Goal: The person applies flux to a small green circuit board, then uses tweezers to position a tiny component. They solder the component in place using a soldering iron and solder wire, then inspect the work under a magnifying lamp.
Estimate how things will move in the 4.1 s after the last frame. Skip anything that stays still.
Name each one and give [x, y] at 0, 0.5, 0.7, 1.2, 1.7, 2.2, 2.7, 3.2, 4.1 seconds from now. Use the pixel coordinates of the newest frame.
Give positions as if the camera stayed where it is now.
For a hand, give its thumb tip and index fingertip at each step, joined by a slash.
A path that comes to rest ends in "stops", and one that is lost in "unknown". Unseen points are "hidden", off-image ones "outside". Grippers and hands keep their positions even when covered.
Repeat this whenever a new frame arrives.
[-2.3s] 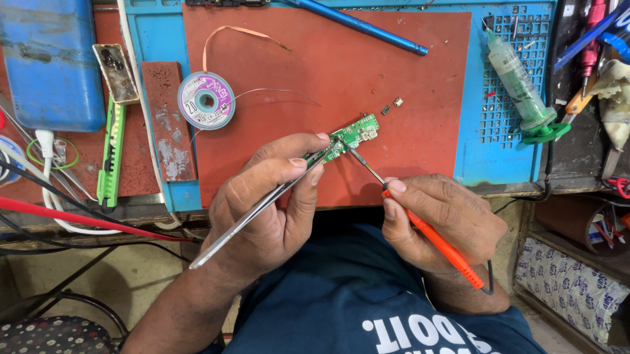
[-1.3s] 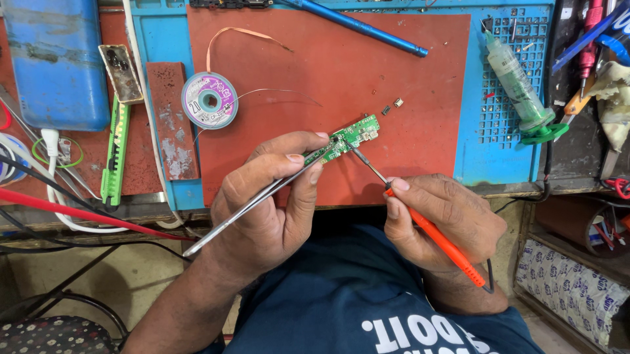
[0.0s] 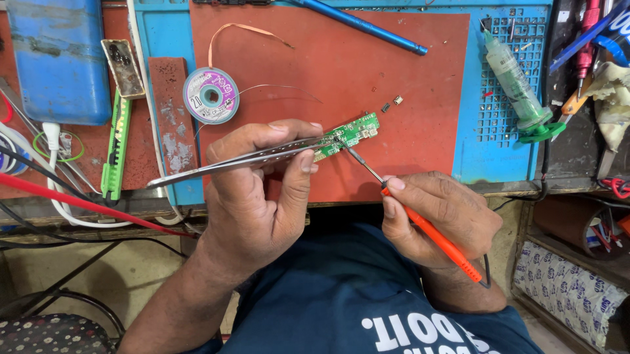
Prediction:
metal tweezers: [241, 162] [255, 199] [257, 200] [254, 198] [255, 194] [257, 194] [259, 195] stops
left hand: [308, 158]/[275, 136] [316, 171]/[284, 156] [316, 171]/[285, 157] [315, 167]/[283, 156] [317, 165]/[283, 152] [318, 162]/[286, 150] stops

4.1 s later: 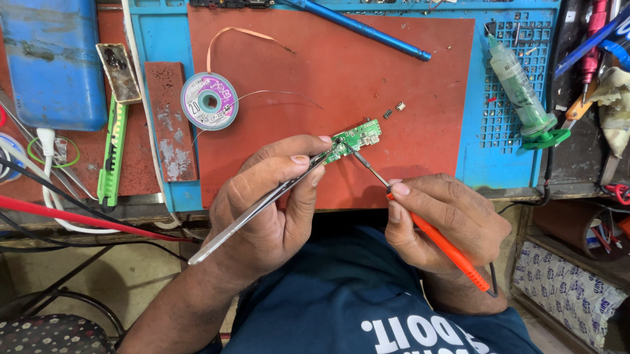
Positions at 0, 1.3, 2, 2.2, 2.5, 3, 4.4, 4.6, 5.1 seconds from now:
metal tweezers: [262, 205] [264, 203] [264, 204] [264, 204] [263, 202] [262, 202] [222, 170] [232, 164] [217, 188]
orange-handled soldering iron: [420, 222] [420, 221] [423, 222] [423, 222] [421, 223] [422, 223] [439, 200] [422, 173] [378, 128]
left hand: [321, 172]/[291, 159] [323, 172]/[293, 158] [324, 171]/[294, 159] [324, 173]/[294, 159] [322, 172]/[291, 158] [321, 171]/[291, 158] [296, 158]/[262, 135] [305, 170]/[273, 145] [296, 178]/[262, 162]
right hand: [394, 192]/[402, 183] [393, 189]/[403, 182] [397, 191]/[407, 185] [396, 191]/[406, 184] [395, 192]/[405, 184] [395, 193]/[405, 184] [408, 198]/[418, 175] [365, 184]/[401, 152] [351, 158]/[356, 123]

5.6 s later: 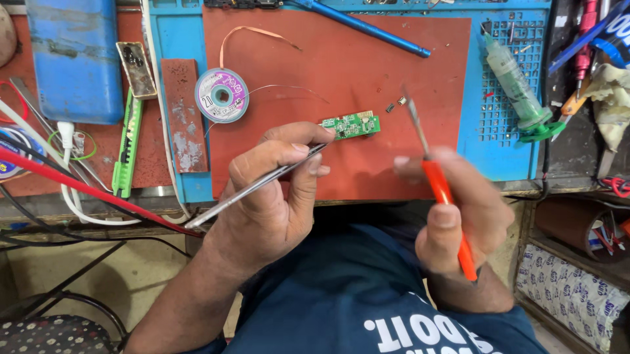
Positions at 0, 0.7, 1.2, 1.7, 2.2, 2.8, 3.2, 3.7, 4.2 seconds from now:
metal tweezers: [259, 184] [271, 193] stops
orange-handled soldering iron: [440, 187] [410, 217] [407, 214] [403, 216] [419, 216] [411, 217] [408, 215] stops
left hand: [319, 162]/[293, 148] [327, 160]/[305, 149] stops
right hand: [420, 193]/[429, 156] [391, 194]/[400, 181] [389, 192]/[396, 177] [383, 194]/[391, 182] [401, 195]/[410, 180] [390, 192]/[401, 182] [387, 190]/[399, 181] stops

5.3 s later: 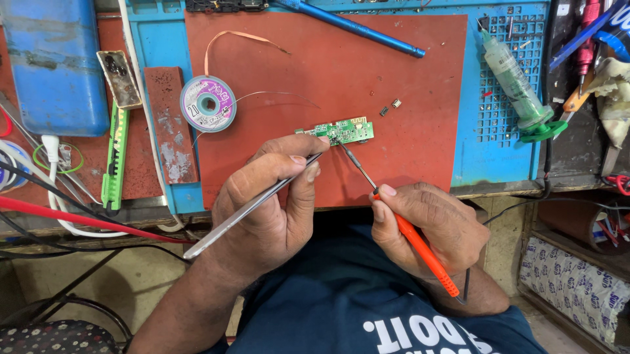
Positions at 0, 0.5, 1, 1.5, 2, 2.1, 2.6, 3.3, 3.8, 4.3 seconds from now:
metal tweezers: [255, 204] [256, 202] [272, 191] [260, 197] [259, 195] [259, 195] [257, 195] [252, 187] stops

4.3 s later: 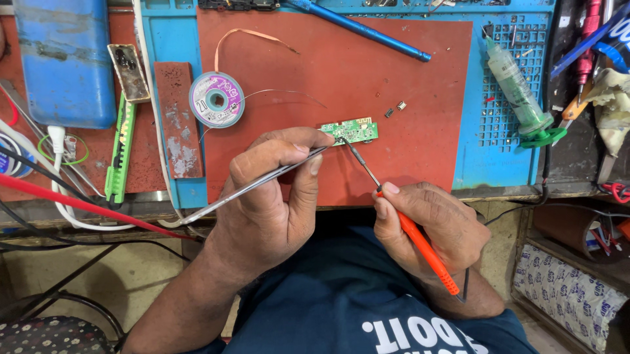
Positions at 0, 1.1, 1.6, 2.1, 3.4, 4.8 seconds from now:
small green circuit board: [341, 133] [340, 133] [340, 134] [341, 154] [340, 140] [348, 133]
metal tweezers: [259, 182] [257, 180] [256, 180] [246, 186] [258, 178] [269, 190]
orange-handled soldering iron: [403, 218] [403, 217] [425, 227] [434, 173] [416, 178] [418, 213]
left hand: [322, 157]/[294, 149] [321, 157]/[294, 148] [317, 158]/[290, 148] [308, 170]/[276, 162] [317, 156]/[287, 144] [331, 155]/[301, 148]
right hand: [381, 195]/[395, 185] [380, 194]/[393, 183] [409, 207]/[422, 196] [387, 188]/[421, 150] [382, 180]/[399, 162] [391, 182]/[401, 171]

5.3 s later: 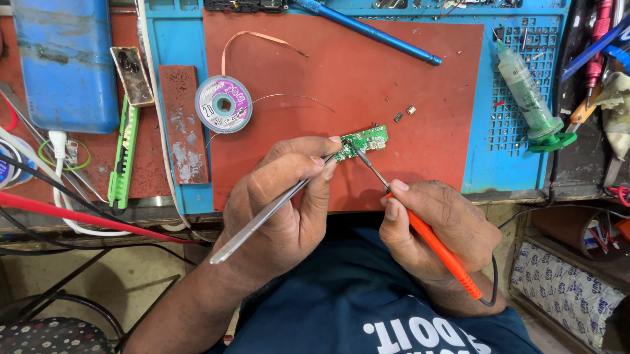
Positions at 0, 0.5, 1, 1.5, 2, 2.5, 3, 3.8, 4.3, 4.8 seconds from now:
metal tweezers: [275, 206] [277, 207] [279, 207] [283, 211] [284, 212] [285, 214] [287, 215] [288, 217] [290, 219] [291, 223]

